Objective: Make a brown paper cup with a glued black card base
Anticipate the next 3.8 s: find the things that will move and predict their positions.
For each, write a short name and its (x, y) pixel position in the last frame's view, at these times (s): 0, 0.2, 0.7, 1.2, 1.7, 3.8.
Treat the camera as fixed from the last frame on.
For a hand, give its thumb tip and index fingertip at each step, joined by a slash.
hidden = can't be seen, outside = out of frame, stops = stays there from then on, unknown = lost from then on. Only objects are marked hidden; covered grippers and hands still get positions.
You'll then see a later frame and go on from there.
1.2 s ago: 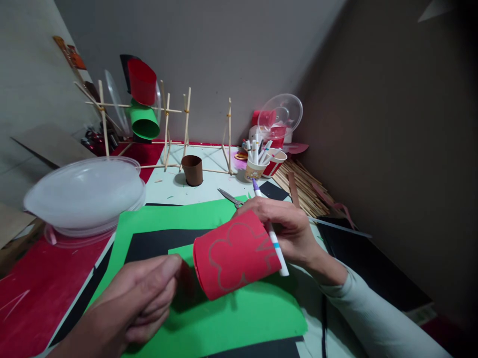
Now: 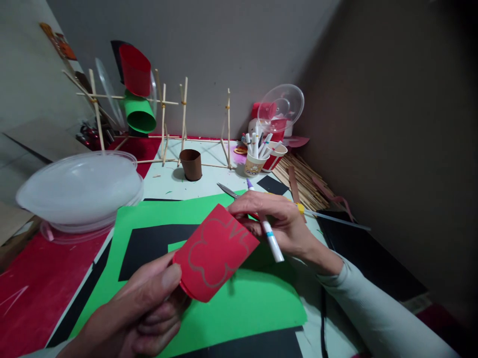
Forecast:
white marker with purple tip: (264, 222) (273, 216) (266, 222) (268, 219) (273, 220) (214, 209)
red paper cup with flower drawing: (215, 253) (205, 240) (200, 239) (204, 234) (206, 232) (163, 221)
white marker cap: hidden (160, 288) (152, 279) hidden hidden hidden
left hand: (185, 267)/(188, 289) (181, 256)/(172, 289) (195, 260)/(195, 232) (188, 257)/(194, 241) (170, 248)/(189, 249) (172, 232)/(165, 229)
right hand: (238, 228)/(226, 220) (237, 217)/(230, 210) (233, 234)/(233, 232) (233, 224)/(236, 226) (237, 225)/(241, 229) (285, 217)/(292, 214)

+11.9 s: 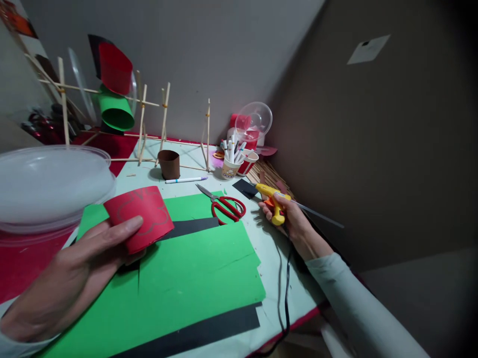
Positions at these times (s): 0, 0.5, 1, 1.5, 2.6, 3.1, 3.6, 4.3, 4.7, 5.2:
red paper cup with flower drawing: hidden (143, 223) (156, 228) (167, 256) (177, 251) (193, 221) (188, 227) (198, 214) (192, 159) (189, 164)
yellow hot glue gun: (273, 200) (266, 201) (252, 206) stops

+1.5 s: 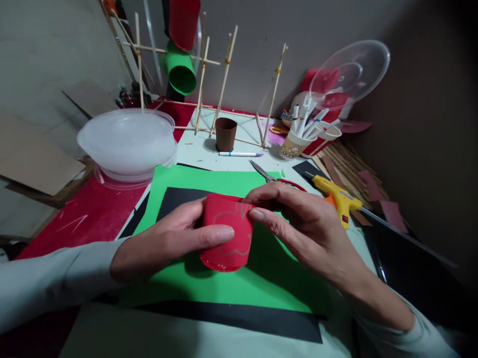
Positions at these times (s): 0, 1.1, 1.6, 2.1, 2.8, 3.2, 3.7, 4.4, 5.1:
white marker with purple tip: (240, 154) (240, 154) (240, 154) (240, 154) (240, 154) (240, 154) (240, 154) (258, 182) (300, 251)
red paper cup with flower drawing: (227, 232) (236, 229) (260, 200) (254, 207) (271, 193) (251, 128) (245, 135) stops
left hand: (243, 223)/(245, 220) (222, 199)/(231, 189) (222, 187)/(229, 194) (229, 196)/(226, 219) (230, 192)/(230, 214) (229, 211)/(235, 221) (221, 212)/(220, 223) (208, 229)/(221, 241) (203, 285)/(240, 254)
right hand: (251, 211)/(245, 211) (263, 245)/(250, 247) (291, 217)/(293, 217) (286, 236)/(291, 228) (300, 201)/(296, 220) (254, 127)/(261, 136) (247, 136)/(250, 135) (230, 160)/(230, 156) (270, 238)/(271, 240)

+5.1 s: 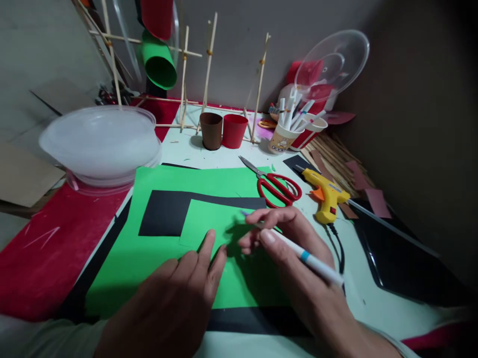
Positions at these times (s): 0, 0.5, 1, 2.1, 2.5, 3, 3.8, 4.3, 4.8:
white marker with purple tip: (291, 248) (267, 270) (278, 273) (255, 265) (258, 264) (258, 266) (256, 267) stops
small green card piece: (233, 229) (236, 229) (241, 246) (222, 240) stops
left hand: (194, 291)/(232, 255) (196, 303)/(232, 271) (213, 301)/(229, 268) (208, 307)/(213, 272) (195, 315)/(211, 273) (197, 318)/(211, 274) (195, 329)/(212, 278) (193, 326)/(211, 275) (199, 320)/(211, 274)
right hand: (261, 236)/(261, 238) (245, 273)/(226, 251) (264, 264)/(239, 256) (218, 246)/(228, 258) (219, 245)/(228, 258) (218, 246)/(229, 261) (218, 248)/(229, 264) (216, 249)/(226, 264) (214, 250)/(222, 264)

